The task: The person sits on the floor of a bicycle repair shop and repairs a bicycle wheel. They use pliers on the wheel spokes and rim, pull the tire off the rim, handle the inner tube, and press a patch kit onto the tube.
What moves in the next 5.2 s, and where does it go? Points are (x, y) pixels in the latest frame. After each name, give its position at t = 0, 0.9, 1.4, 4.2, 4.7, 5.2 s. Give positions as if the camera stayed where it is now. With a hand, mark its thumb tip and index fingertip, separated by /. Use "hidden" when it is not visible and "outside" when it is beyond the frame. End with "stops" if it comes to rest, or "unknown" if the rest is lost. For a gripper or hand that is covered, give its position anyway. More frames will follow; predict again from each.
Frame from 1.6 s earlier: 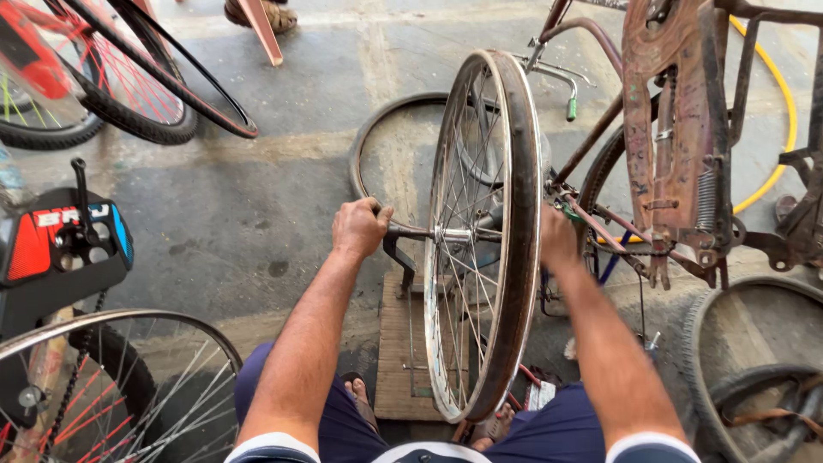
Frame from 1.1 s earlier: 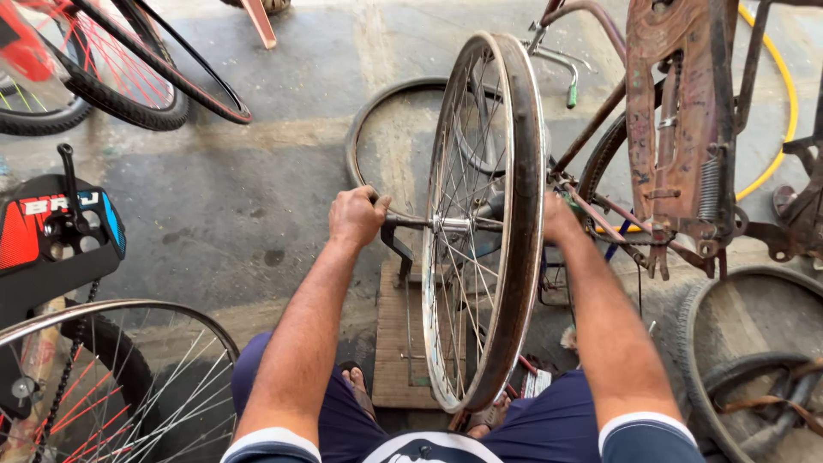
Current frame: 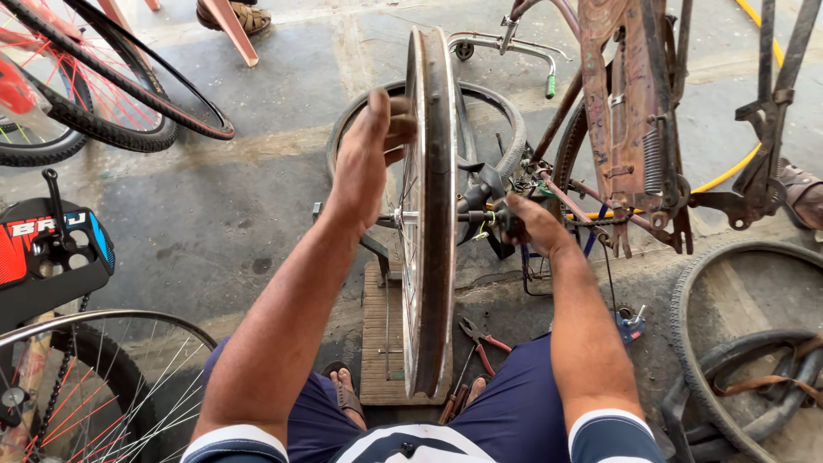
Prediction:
bare spoked bicycle wheel: (428, 213) (430, 222) (433, 221) hidden (117, 389) (123, 394)
left hand: (376, 107)/(404, 111) (461, 119)/(447, 105) (465, 119)/(449, 105) unknown
right hand: (502, 200)/(493, 205) (504, 216)/(502, 195) (510, 202)/(503, 203) (552, 215)/(543, 217) (560, 232)/(559, 239) (535, 242)/(560, 224)

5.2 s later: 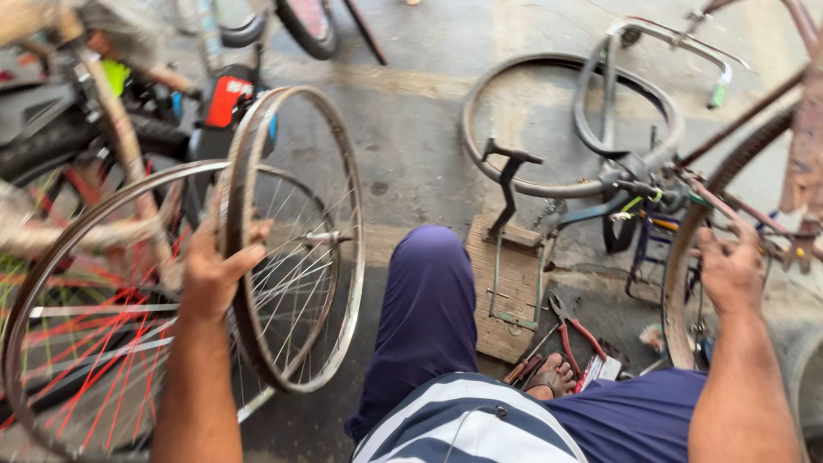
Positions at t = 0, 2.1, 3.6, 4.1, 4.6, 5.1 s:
bare spoked bicycle wheel: (296, 239) hidden (280, 228) stops
small round metal tool: hidden hidden hidden outside (655, 455) (653, 225)
right hand: (700, 228)/(731, 220) (582, 289)/(607, 292) outside outside (654, 434)/(659, 433) (657, 214)/(677, 222)

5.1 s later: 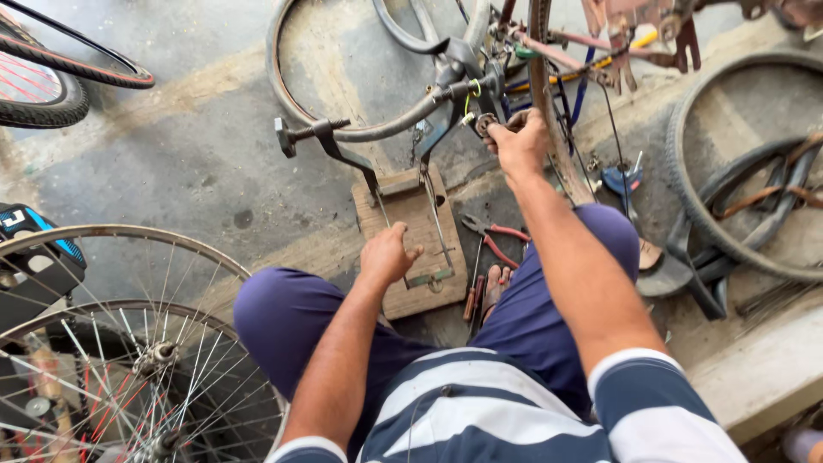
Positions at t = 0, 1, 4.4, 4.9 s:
truing stand with wooden base: (411, 238) (406, 233) outside outside
left hand: (426, 246)/(407, 222) (414, 247)/(393, 234) unknown
right hand: (485, 111)/(506, 110) (385, 156)/(396, 168) outside outside

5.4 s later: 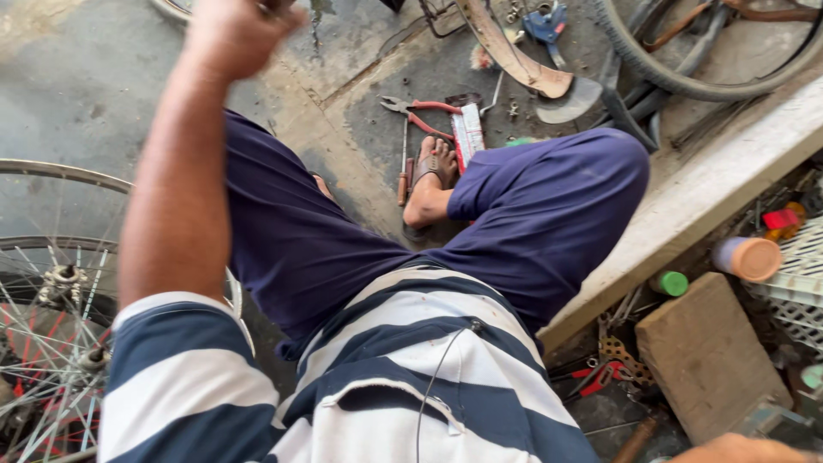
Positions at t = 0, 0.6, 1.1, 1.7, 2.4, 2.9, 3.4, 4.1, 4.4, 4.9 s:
truing stand with wooden base: (714, 367) (721, 343) (721, 343) (721, 343) (721, 343) (721, 343) (721, 343) hidden hidden hidden
worn grey treaded bicycle tire: (714, 39) (714, 39) (714, 39) (714, 39) (714, 39) (714, 39) (714, 39) outside outside outside
long red and white box: (468, 132) (468, 132) (480, 151) (518, 153) (537, 154) (539, 144) (517, 68) stops
left hand: (328, 26)/(304, 9) (320, 123)/(314, 81) (296, 105)/(287, 73) (329, 76)/(318, 49) (327, 23)/outside unknown
right hand: (785, 423)/(778, 437) (652, 147)/(675, 151) (478, 193)/(477, 178) (516, 193)/(532, 184) (504, 199)/(512, 179) (506, 203)/(516, 187) (620, 75)/(639, 66) (601, 43)/(638, 25) outside unknown

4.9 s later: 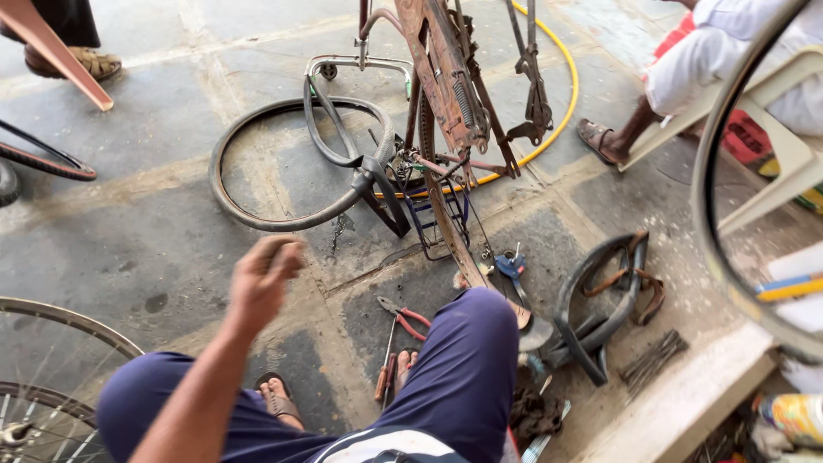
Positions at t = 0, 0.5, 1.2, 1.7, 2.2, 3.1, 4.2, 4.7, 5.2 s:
worn grey treaded bicycle tire: (617, 224) (521, 230) (113, 299) (137, 288) (77, 271) (125, 227) (139, 239) (121, 232) (154, 236)
left hand: (294, 248)/(303, 243) (349, 231)/(354, 212) (36, 222)/outside (119, 237)/(138, 237) (142, 237)/(158, 232) (211, 308)/(241, 304) (217, 331)/(248, 328) (199, 324)/(234, 316) (226, 327)/(250, 326)

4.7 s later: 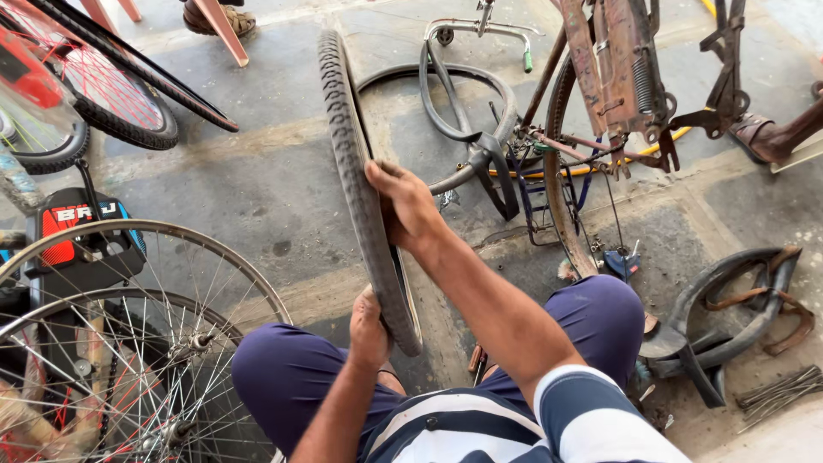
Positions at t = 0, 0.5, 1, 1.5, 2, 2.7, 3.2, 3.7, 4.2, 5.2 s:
worn grey treaded bicycle tire: (366, 199) (379, 200) (386, 197) (382, 222) (370, 244) (388, 243) (395, 243) (386, 267) (372, 269) (465, 188)
left hand: (362, 282)/(387, 278) (372, 286)/(389, 288) (377, 293)/(398, 293) (381, 280)/(405, 291) (359, 277)/(389, 272) (369, 308)/(392, 308) (392, 315)/(393, 320) (366, 296)/(380, 309) (361, 251)/(369, 257) (328, 257)/(344, 257)
right hand: (369, 177)/(359, 183) (390, 158)/(380, 171) (404, 158)/(385, 172) (397, 191)/(388, 199) (381, 215)/(380, 221) (401, 187)/(394, 192) (404, 178)/(386, 187) unknown

